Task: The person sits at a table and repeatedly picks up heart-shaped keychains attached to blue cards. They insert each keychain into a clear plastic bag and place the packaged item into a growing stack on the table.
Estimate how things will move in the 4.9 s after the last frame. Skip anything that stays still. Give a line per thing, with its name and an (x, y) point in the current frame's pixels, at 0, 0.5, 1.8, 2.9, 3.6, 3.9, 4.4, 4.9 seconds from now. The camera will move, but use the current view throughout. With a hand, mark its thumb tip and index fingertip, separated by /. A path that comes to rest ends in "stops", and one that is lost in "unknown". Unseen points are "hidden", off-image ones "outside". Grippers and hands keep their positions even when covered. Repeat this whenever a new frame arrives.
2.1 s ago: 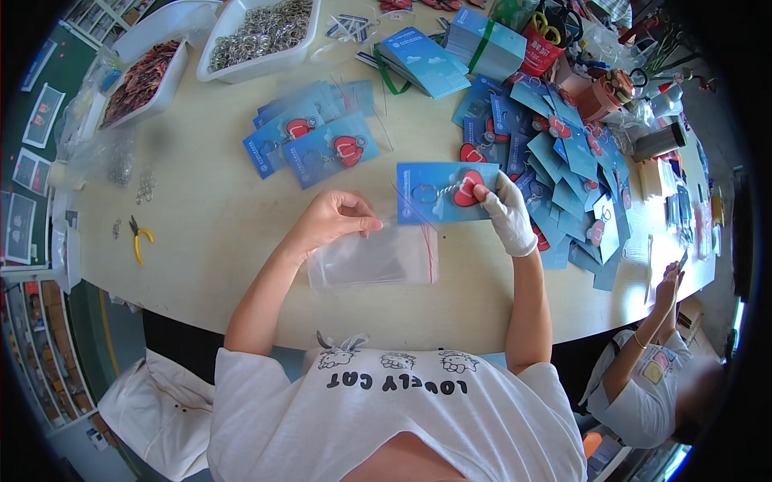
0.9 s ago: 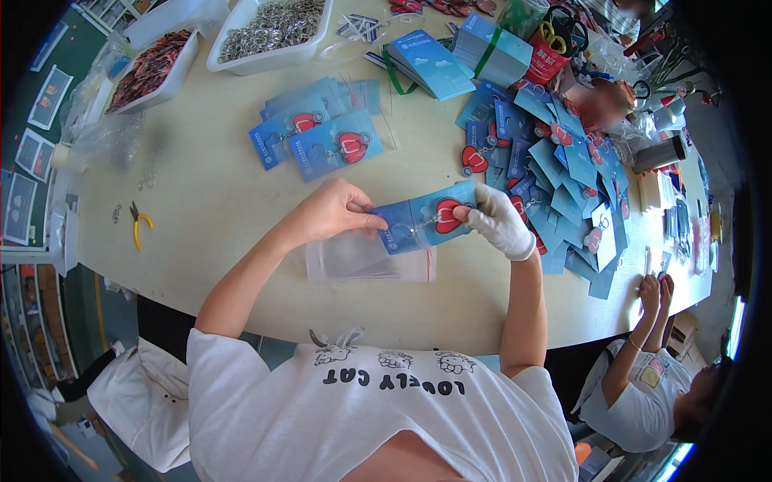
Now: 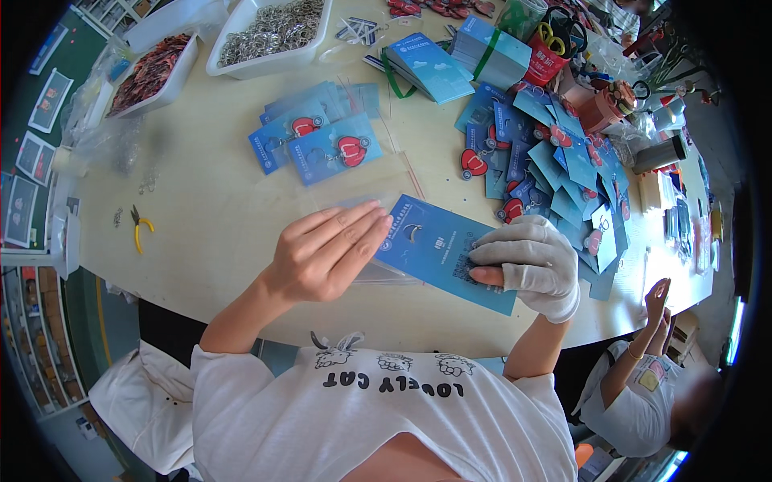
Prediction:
blue card with heart keychain: (446, 253) (413, 243) (289, 168) stops
clear plastic bag: (356, 205) (397, 248) (295, 167) stops
blue card with heart keychain: (478, 149) (478, 149) (485, 142) (435, 171) (425, 156) (424, 159) (484, 146) (480, 158)
left hand: (372, 230)/(382, 218) (403, 250)/(393, 248) (465, 137)/(465, 119) (411, 151)/(407, 150) (400, 135)/(393, 130) (402, 142)/(396, 132) (404, 169)/(391, 147) (392, 212)/(386, 168)
right hand: (490, 287)/(480, 269) (455, 241)/(467, 216) (480, 180)/(480, 162) (490, 187)/(490, 177) (442, 218)/(467, 178) (467, 198)/(466, 199) (517, 176)/(521, 163) (515, 173)/(512, 167)

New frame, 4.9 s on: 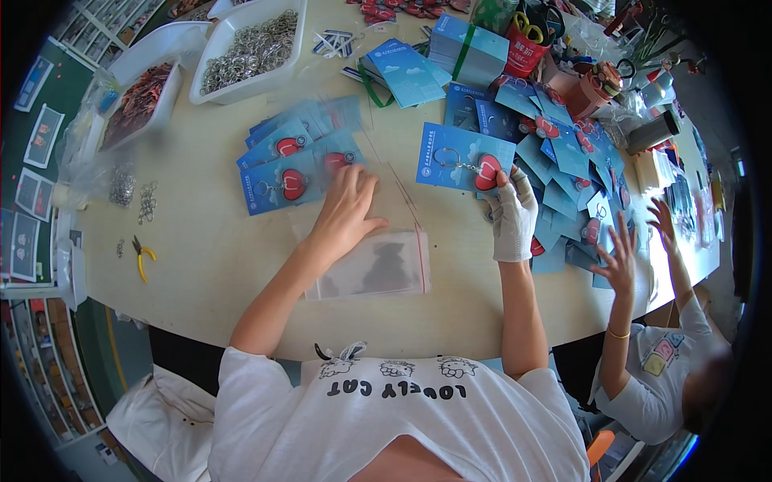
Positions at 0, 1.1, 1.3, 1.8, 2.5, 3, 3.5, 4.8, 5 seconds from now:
blue card with heart keychain: (466, 160) (458, 166) (463, 163) (447, 174) (428, 197) (432, 202) (428, 209) (406, 247) (386, 263)
clear plastic bag: (362, 205) (364, 207) (360, 200) (357, 215) (374, 228) (378, 225) (385, 224) (391, 254) (386, 263)
left hand: (384, 222)/(374, 180) (385, 212)/(377, 185) (382, 206)/(376, 187) (387, 203)/(380, 197) (398, 207)/(392, 204) (392, 214)/(386, 219) (394, 216)/(389, 214) (399, 250)/(396, 241) (401, 259)/(402, 243)
right hand: (503, 172)/(501, 165) (494, 177)/(495, 168) (498, 174)/(497, 166) (488, 176)/(486, 165) (470, 193)/(471, 172) (477, 192)/(475, 174) (474, 209)/(471, 184) (462, 237)/(469, 221) (449, 248)/(449, 241)

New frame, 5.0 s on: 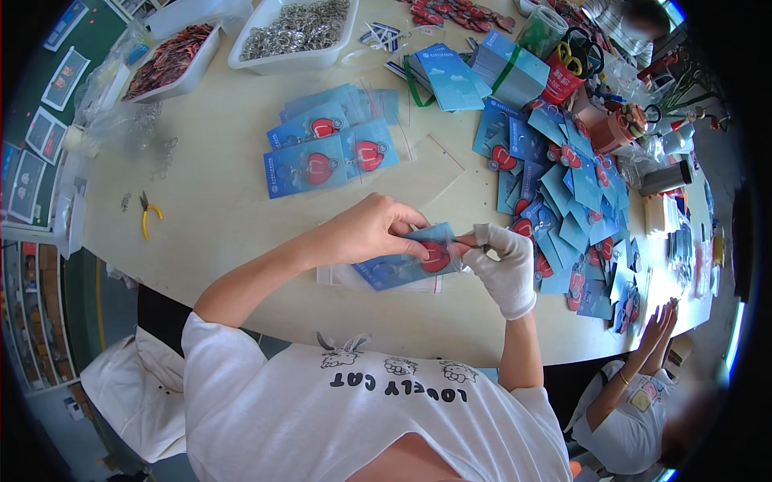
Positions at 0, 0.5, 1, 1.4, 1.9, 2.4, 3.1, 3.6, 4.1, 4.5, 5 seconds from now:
blue card with heart keychain: (408, 257) (380, 255) (323, 182) (315, 183) stops
clear plastic bag: (408, 257) (388, 256) (330, 183) (320, 183) stops
clear plastic bag: (421, 175) (421, 175) (421, 175) (423, 177) (486, 191) (468, 200) (534, 199) (428, 186) (408, 219) (425, 204) (418, 211)
blue card with heart keychain: hidden hidden hidden hidden hidden hidden (515, 188) (438, 185) (432, 218) (435, 211) (501, 165)
left hand: (423, 254)/(425, 240) (421, 249)/(430, 225) (352, 176)/(352, 163) (370, 125)/(370, 108) (436, 193)/(431, 186) (418, 197)/(416, 191) (503, 192)/(494, 184) (435, 197)/(427, 194) (430, 238)/(425, 234) (416, 218)/(412, 214) (400, 215)/(396, 215)
right hand: (468, 251)/(470, 245) (435, 247)/(440, 228) (448, 168)/(464, 147) (448, 176)/(457, 167) (552, 223)/(558, 204) (577, 179)/(593, 178) (535, 183)/(530, 161) (449, 236)/(460, 198) (486, 225)/(486, 205) (477, 221)/(457, 217) (534, 188)/(522, 184)

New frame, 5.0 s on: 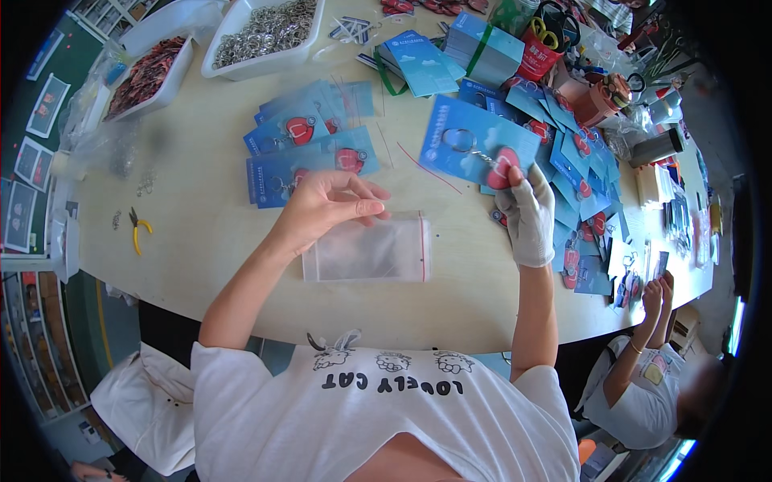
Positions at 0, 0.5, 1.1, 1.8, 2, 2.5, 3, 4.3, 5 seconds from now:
clear plastic bag: (392, 199) (390, 209) (402, 210) (311, 176) (310, 164) stops
blue card with heart keychain: (479, 146) (476, 188) (409, 203) (307, 177) (305, 165) stops
blue card with heart keychain: hidden hidden hidden (577, 153) (577, 153) (577, 153) (589, 166) (437, 140) (477, 169)
left hand: (378, 205)/(374, 206) (392, 212)/(387, 214) (395, 218)/(395, 206) (325, 182)/(324, 160) (336, 134)/(335, 109) (481, 198)/(480, 185) (498, 187)/(497, 181) (429, 111)/(419, 115) (380, 239)/(377, 214)
right hand: (516, 167)/(504, 163) (517, 188)/(508, 177) (467, 191)/(464, 178) (553, 191)/(559, 160) (571, 184)/(571, 167) (590, 172)/(601, 175) (589, 164)/(591, 163) (434, 187)/(433, 177) (504, 196)/(500, 196)

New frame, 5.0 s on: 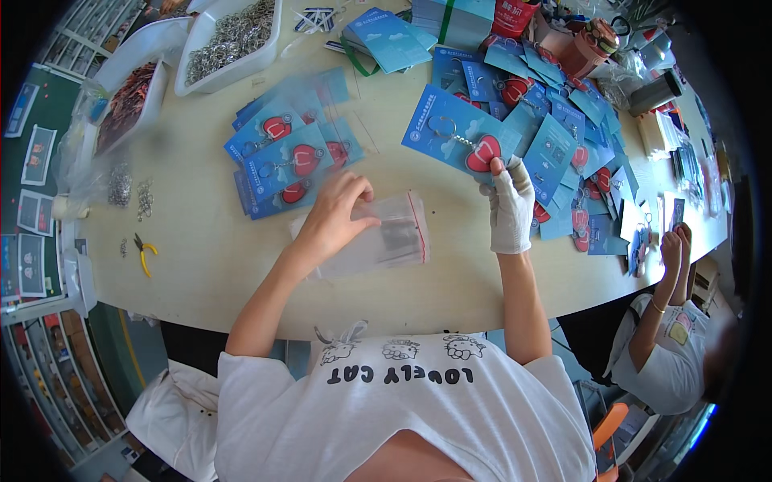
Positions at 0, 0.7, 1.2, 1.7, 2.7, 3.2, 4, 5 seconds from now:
blue card with heart keychain: (461, 136) (442, 162) (434, 184) (395, 217) (283, 161) stops
clear plastic bag: (359, 231) (360, 233) (357, 228) (389, 223) (288, 160) stops
blue card with heart keychain: (549, 158) (549, 158) (549, 158) (549, 158) (548, 157) (572, 170) (399, 113) (448, 124)
left hand: (376, 224)/(369, 199) (364, 208)/(361, 206) (365, 208)/(363, 207) (391, 221)/(389, 214) (303, 132)/(299, 107) (521, 153)/(528, 111) (388, 114)/(401, 127) (379, 220)/(368, 199)
right hand: (497, 161)/(493, 162) (482, 170)/(477, 165) (480, 182)/(475, 167) (442, 207)/(433, 183) (525, 184)/(553, 155) (602, 143)/(596, 122) (442, 166)/(449, 137) (493, 144)/(483, 155)

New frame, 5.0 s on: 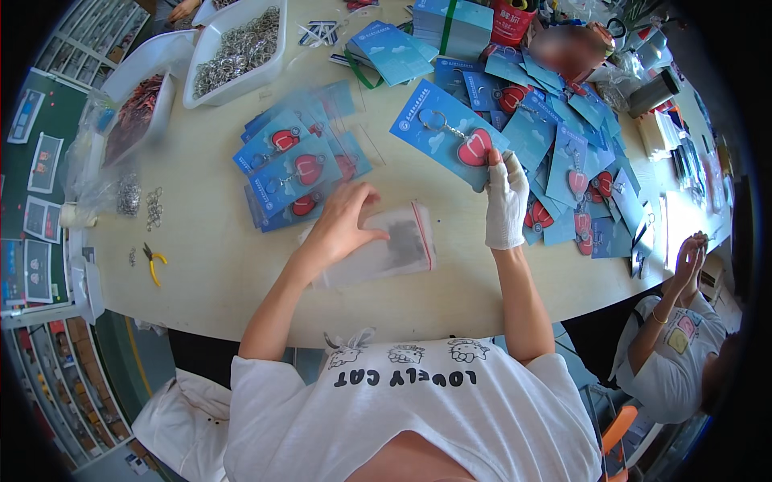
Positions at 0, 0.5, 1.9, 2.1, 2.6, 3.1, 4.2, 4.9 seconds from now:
blue card with heart keychain: (449, 135) (446, 141) (388, 237) (388, 239) (369, 258) (293, 181) stops
clear plastic bag: (368, 245) (366, 242) (391, 235) (393, 236) (375, 256) (298, 179) stops
blue card with heart keychain: (568, 167) (568, 167) (568, 167) (568, 167) (568, 167) (561, 161) (433, 141) (468, 144)
left hand: (385, 230)/(373, 209) (371, 212)/(361, 207) (397, 220)/(392, 216) (402, 218)/(399, 213) (395, 225)/(392, 216) (363, 136)/(360, 110) (430, 134)/(418, 141) (385, 232)/(375, 207)
right hand: (493, 153)/(484, 164) (490, 153)/(486, 163) (433, 210)/(433, 199) (443, 212)/(438, 212) (428, 238)/(426, 226) (557, 181)/(582, 181) (471, 181)/(457, 162) (501, 169)/(492, 170)

